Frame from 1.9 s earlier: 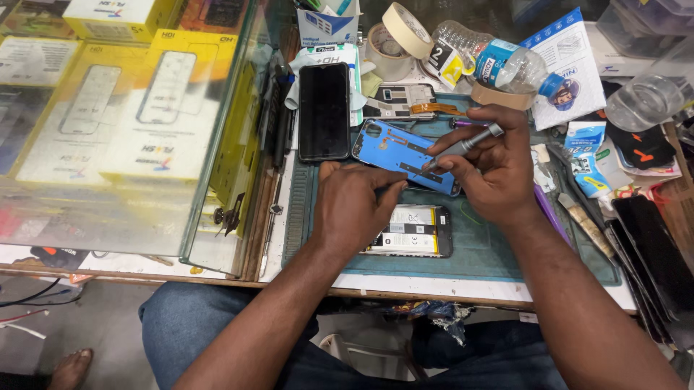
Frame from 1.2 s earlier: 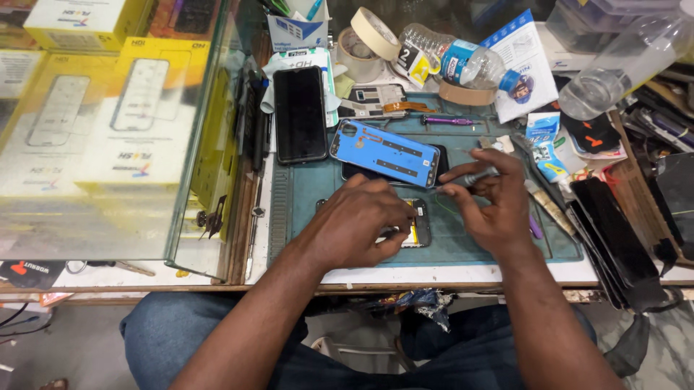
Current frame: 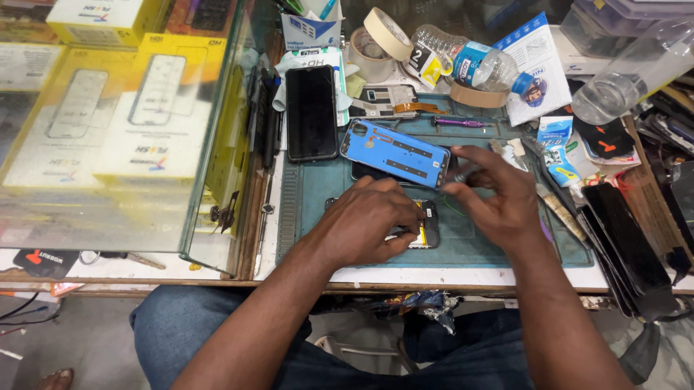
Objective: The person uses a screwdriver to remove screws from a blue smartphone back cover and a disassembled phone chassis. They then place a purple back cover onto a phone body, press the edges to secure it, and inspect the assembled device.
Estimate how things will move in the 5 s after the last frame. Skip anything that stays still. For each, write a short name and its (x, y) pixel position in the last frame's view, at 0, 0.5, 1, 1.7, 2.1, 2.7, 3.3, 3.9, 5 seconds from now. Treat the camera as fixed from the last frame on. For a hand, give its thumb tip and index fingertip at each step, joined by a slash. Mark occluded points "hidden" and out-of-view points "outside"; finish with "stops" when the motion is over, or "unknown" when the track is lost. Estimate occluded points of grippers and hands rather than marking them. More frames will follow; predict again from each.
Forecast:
grey precision screwdriver: (460, 177) (469, 175) (468, 176) (457, 181) (487, 164) (472, 176) (467, 178) (461, 181) (489, 187)
left hand: (405, 240)/(411, 237) (403, 240)/(412, 235) (405, 239)/(411, 233) (407, 240)/(414, 234) (413, 209)/(412, 199) (407, 197)/(411, 185) (405, 196)/(409, 189) (405, 196)/(406, 192) (403, 211)/(408, 194)
right hand: (446, 188)/(456, 148) (451, 183)/(464, 148) (444, 184)/(465, 148) (447, 189)/(462, 149) (485, 166)/(522, 120) (468, 180)/(508, 144) (463, 186)/(500, 146) (456, 190)/(491, 150) (487, 188)/(525, 155)

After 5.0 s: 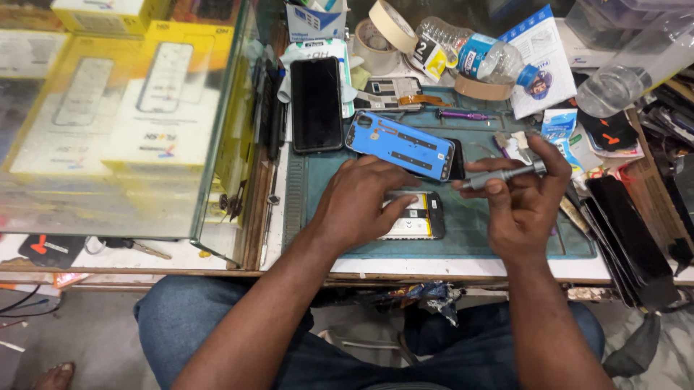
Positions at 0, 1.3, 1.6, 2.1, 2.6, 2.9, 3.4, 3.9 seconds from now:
grey precision screwdriver: (496, 178) (466, 213) (467, 208) (472, 213) (472, 209) (465, 211) (466, 214) (469, 217)
left hand: (409, 202)/(413, 185) (410, 249)/(428, 218) (409, 249)/(429, 218) (415, 250)/(428, 216) (417, 250)/(430, 220) (417, 251)/(430, 214) stops
right hand: (493, 179)/(532, 145) (442, 221)/(459, 183) (448, 217)/(468, 181) (449, 224)/(472, 186) (455, 223)/(475, 181) (445, 224)/(465, 185) (444, 225)/(467, 189) (446, 228)/(475, 187)

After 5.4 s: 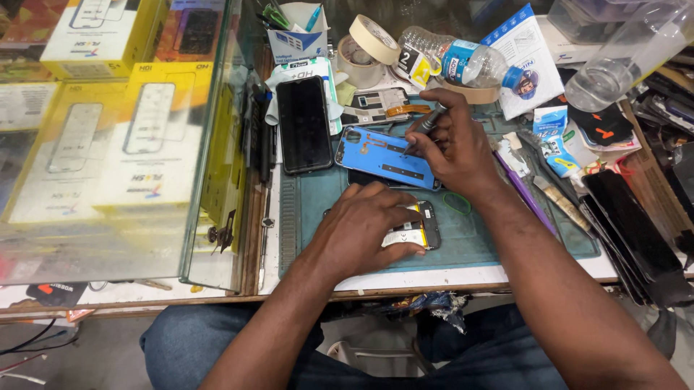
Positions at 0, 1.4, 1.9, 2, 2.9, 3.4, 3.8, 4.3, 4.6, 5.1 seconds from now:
grey precision screwdriver: (427, 125) (414, 147) (412, 149) (426, 142) (475, 222) (473, 226) (469, 229) (468, 227) (475, 227) (456, 236)
left hand: (419, 257)/(417, 221) (375, 189)/(374, 187) (378, 188)/(378, 182) (382, 189)/(379, 175) (399, 217)/(397, 201) (397, 219)/(397, 203) stops
right hand: (415, 138)/(429, 95) (400, 161)/(418, 110) (400, 164)/(415, 114) (413, 154)/(434, 104) (454, 231)/(482, 193) (453, 236)/(480, 197) (446, 240)/(474, 202) (452, 240)/(470, 200) (453, 237)/(471, 197) (453, 248)/(449, 214)

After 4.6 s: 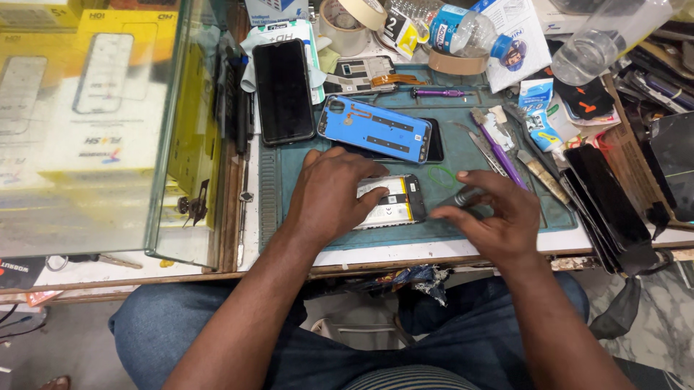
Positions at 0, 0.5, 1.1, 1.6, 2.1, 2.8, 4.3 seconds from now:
grey precision screwdriver: (462, 199) (443, 208) (457, 204) (446, 205) (457, 207) (452, 87) (422, 92)
right hand: (440, 210)/(459, 168) (440, 220)/(436, 185) (435, 215)/(460, 175) (429, 218)/(443, 177) (441, 214)/(466, 180) (437, 103)/(467, 42) (411, 102)/(430, 55)

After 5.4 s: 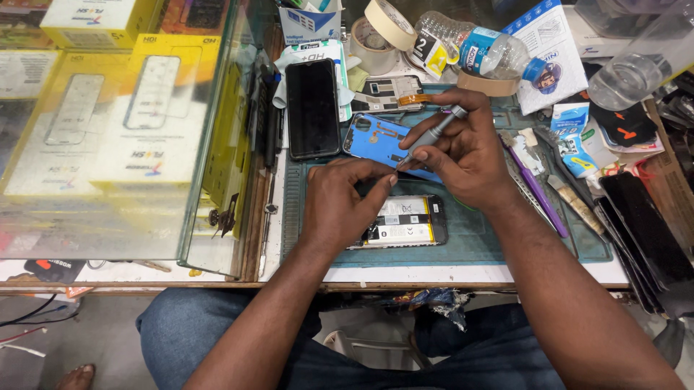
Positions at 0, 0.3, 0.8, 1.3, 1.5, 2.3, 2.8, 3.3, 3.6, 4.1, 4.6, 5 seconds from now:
left hand: (391, 179)/(391, 173) (389, 175)/(388, 171) (384, 173)/(387, 179) (382, 174)/(387, 181) (382, 171)/(385, 182) (380, 173)/(388, 182) (382, 174)/(388, 185) (382, 180)/(386, 189) (382, 175)/(386, 187) (383, 175)/(387, 185) (380, 172)/(390, 179) (383, 177)/(384, 174)
right hand: (418, 151)/(436, 99) (422, 147)/(441, 93) (422, 146)/(439, 93) (416, 153)/(432, 99) (416, 150)/(434, 97) (418, 150)/(438, 96) (417, 150)/(436, 98) (410, 163)/(430, 111) (410, 163)/(426, 107) (407, 162)/(427, 105) (410, 161)/(432, 106) (413, 156)/(438, 102)

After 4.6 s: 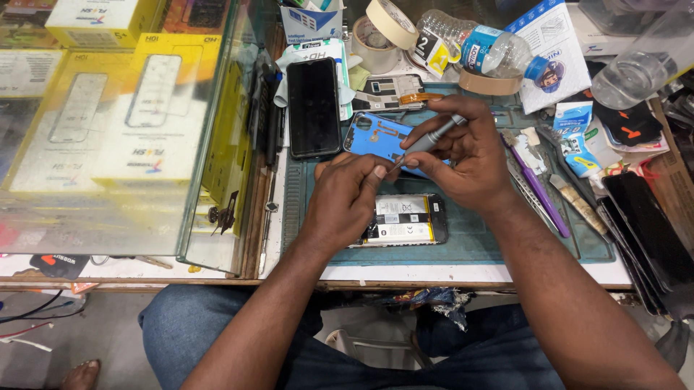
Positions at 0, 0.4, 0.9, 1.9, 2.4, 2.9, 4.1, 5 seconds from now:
grey precision screwdriver: (426, 142) (430, 138) (429, 139) (417, 166) stops
left hand: (382, 171)/(392, 178) (385, 176)/(386, 173) (384, 173)/(387, 173) (392, 178)/(390, 179) (392, 178)/(390, 181) (390, 174)/(390, 180) (391, 183)/(383, 186) (395, 186)/(387, 185)
right hand: (412, 160)/(434, 105) (415, 155)/(440, 101) (414, 155)/(436, 102) (401, 179)/(404, 168) (398, 181)/(404, 166) (404, 177)/(403, 166) (400, 185)/(405, 171) (401, 185)/(405, 172)

